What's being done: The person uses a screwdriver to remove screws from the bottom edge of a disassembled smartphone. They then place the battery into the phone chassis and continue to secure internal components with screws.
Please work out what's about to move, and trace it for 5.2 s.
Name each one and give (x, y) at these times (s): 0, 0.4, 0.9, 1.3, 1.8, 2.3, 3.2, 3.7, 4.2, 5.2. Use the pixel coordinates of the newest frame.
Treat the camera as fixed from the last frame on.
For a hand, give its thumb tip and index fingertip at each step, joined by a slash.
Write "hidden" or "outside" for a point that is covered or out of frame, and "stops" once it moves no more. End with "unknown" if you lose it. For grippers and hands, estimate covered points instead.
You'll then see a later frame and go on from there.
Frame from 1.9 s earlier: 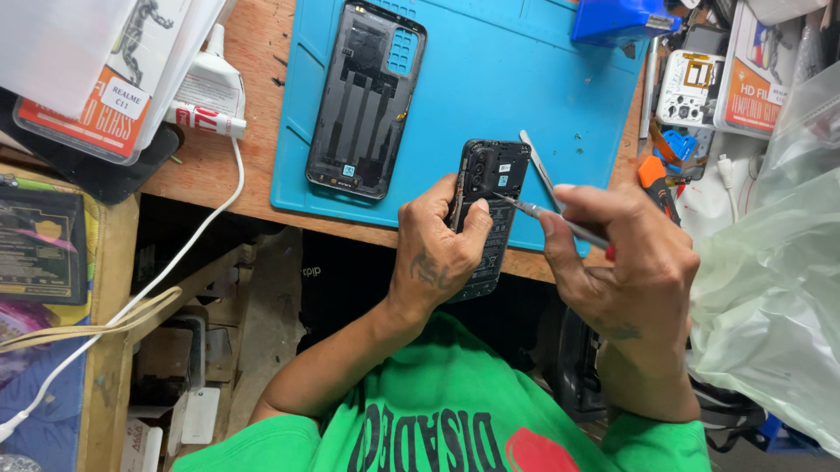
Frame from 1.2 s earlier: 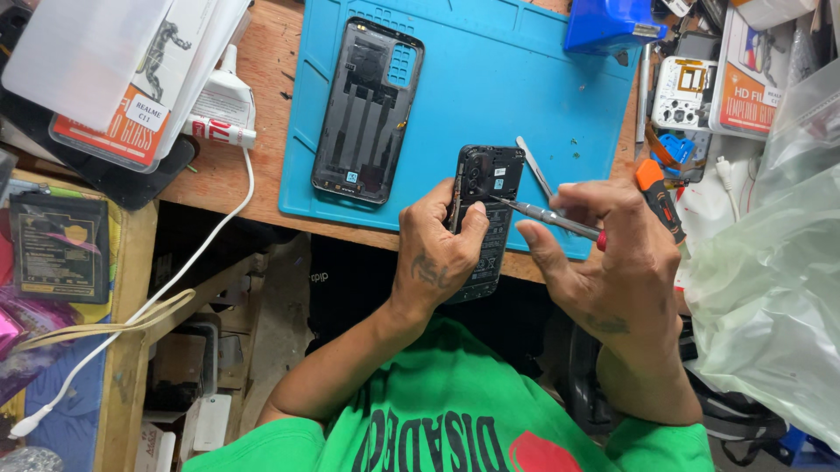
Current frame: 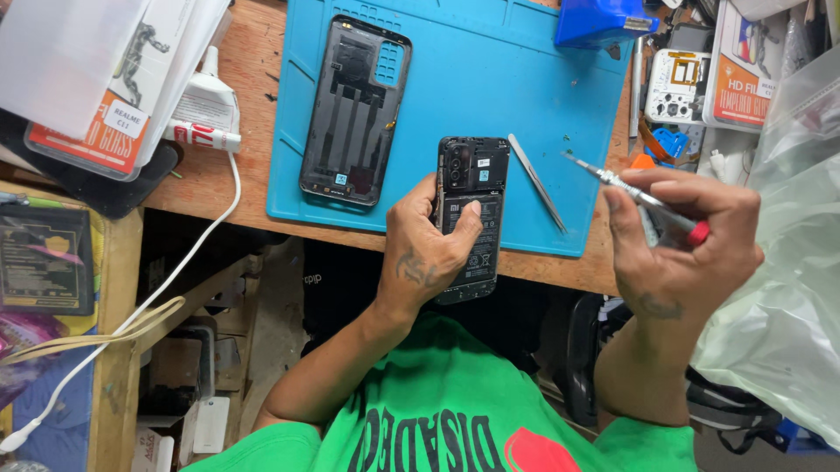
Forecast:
silver screwdriver with red cap: (637, 195) (609, 178) (611, 183) (544, 209) (520, 200) (519, 202) (505, 210) (500, 222) (497, 222) (647, 169)
right hand: (608, 187)/(665, 197) (595, 173)/(628, 174) (595, 181)/(631, 190) (536, 217)/(584, 219) (514, 211)/(561, 212) (513, 211)/(558, 214) (503, 216)/(517, 171) (480, 206)/(499, 181) (474, 225)/(504, 190) (628, 158)/(670, 175)

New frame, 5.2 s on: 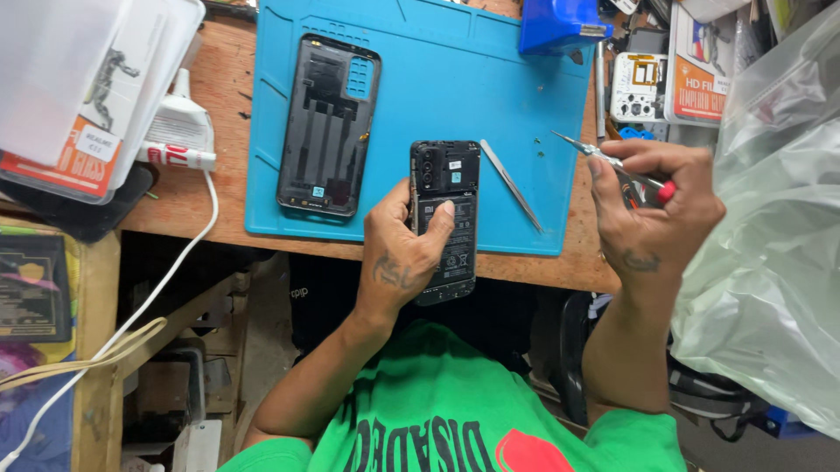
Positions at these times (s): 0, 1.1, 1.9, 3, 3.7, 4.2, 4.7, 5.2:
silver screwdriver with red cap: (614, 164) (589, 185) (563, 183) (550, 193) (551, 188) (551, 193) (618, 156) (599, 156)
left hand: (452, 201)/(455, 192) (453, 204)/(456, 196) (451, 208)/(455, 194) (462, 213)/(456, 212) (461, 213)/(455, 208) (462, 216)/(458, 214) (462, 210)/(458, 201) (459, 209)/(457, 206)
right hand: (595, 155)/(635, 168) (576, 181)/(624, 187) (549, 184)/(593, 190) (549, 182)/(572, 154) (537, 194)/(572, 179) (529, 189)/(570, 190) (599, 149)/(640, 159) (588, 152)/(616, 160)

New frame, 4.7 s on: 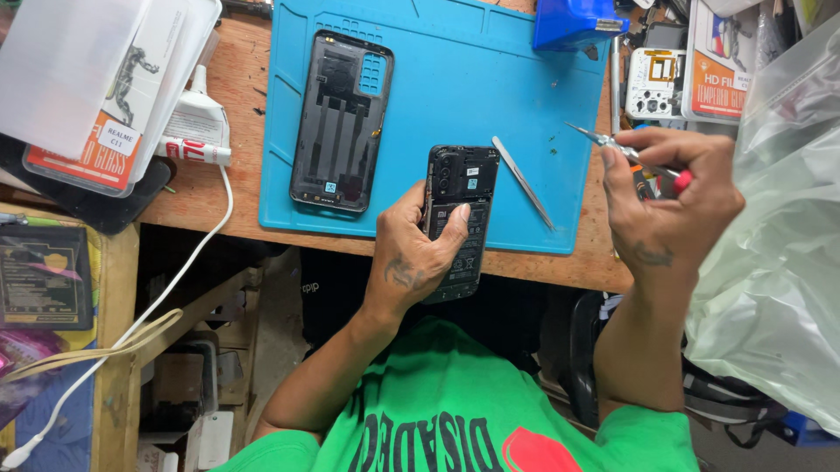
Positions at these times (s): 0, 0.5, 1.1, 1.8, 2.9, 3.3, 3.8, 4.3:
silver screwdriver with red cap: (630, 153) (611, 153) (612, 156) (591, 209) (558, 216) (555, 214) (564, 212) (560, 190)
left hand: (469, 208)/(466, 199) (467, 207)/(465, 204) (469, 206)/(469, 197) (473, 208)/(466, 156) (481, 217)/(480, 204) (476, 216)/(476, 202) (477, 216)/(477, 203) (477, 220)/(478, 209)
right hand: (611, 146)/(653, 156) (599, 149)/(629, 157) (603, 153)/(635, 162) (576, 206)/(630, 212) (553, 210)/(593, 210) (551, 210)/(588, 207) (554, 217)/(599, 219) (549, 196)/(589, 210)

